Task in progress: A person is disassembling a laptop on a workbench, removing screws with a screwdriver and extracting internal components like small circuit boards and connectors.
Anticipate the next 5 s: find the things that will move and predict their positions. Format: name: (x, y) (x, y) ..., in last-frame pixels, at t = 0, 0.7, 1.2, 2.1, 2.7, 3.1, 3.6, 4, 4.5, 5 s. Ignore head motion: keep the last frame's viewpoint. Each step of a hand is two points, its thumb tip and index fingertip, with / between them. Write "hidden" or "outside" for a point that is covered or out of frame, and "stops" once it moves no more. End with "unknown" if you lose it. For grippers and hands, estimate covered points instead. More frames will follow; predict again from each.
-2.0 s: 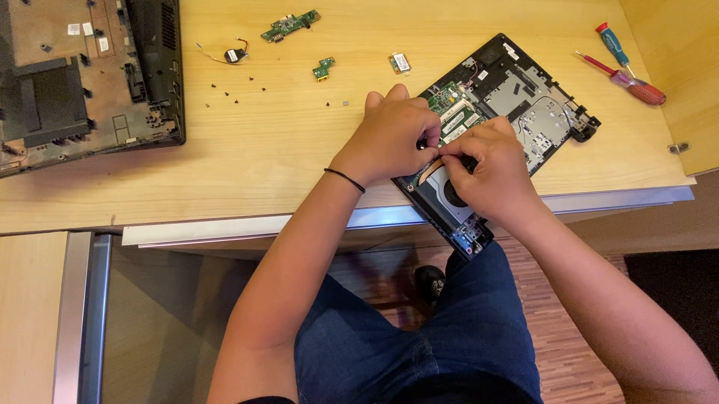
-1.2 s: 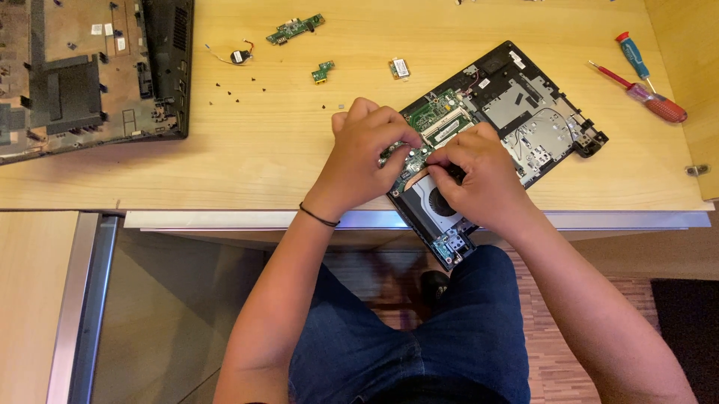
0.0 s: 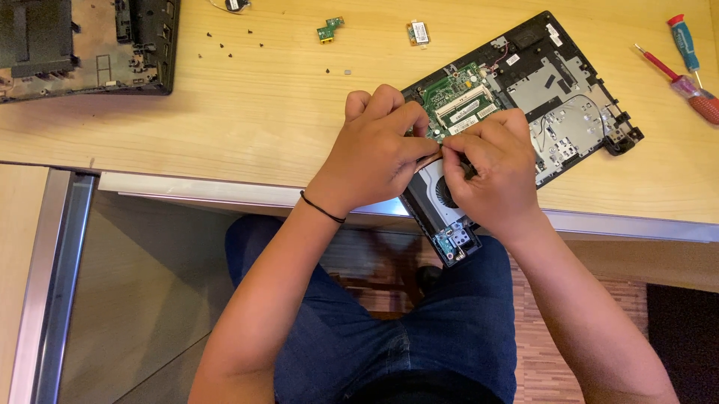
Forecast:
left hand: (420, 148)/(432, 153) (427, 147)/(429, 153) (418, 146)/(427, 151) (430, 149)/(424, 153) (421, 145)/(428, 149) (421, 145)/(425, 149) (402, 141)/(411, 151) (401, 141)/(415, 148) (405, 149)/(420, 150) (432, 222)/(435, 184)
right hand: (447, 141)/(444, 144) (448, 138)/(443, 133) (443, 140)/(442, 136) (440, 144)/(437, 137) (442, 145)/(440, 138) (444, 145)/(443, 138) (440, 149)/(444, 139) (438, 147)/(442, 141) (459, 131)/(451, 133) (457, 180)/(455, 175)

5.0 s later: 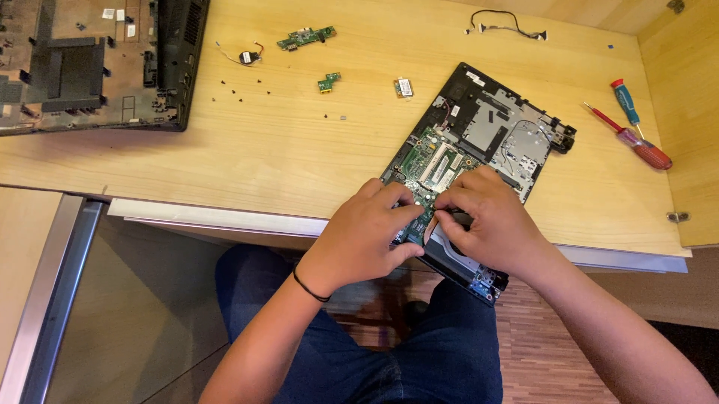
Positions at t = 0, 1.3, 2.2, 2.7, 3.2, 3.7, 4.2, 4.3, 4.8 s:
left hand: (416, 250)/(419, 216) (406, 226)/(428, 214) (408, 222)/(431, 214) (402, 220)/(427, 217) stops

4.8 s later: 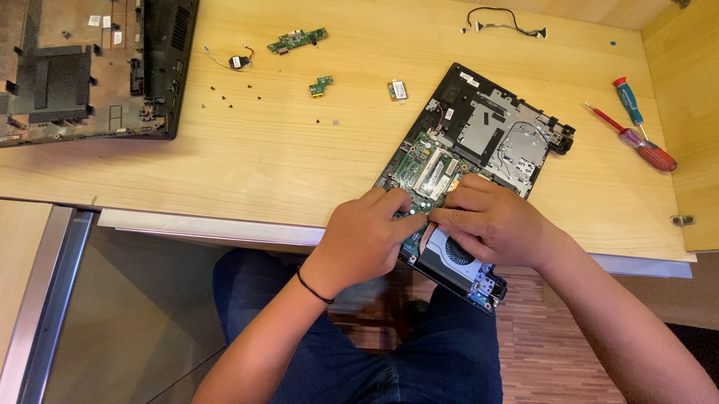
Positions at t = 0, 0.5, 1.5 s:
open laptop chassis with motherboard and fan: (470, 184) (470, 184) (484, 190)
right hand: (436, 225)/(427, 220) (438, 231)/(427, 216) (511, 357)/(505, 364)

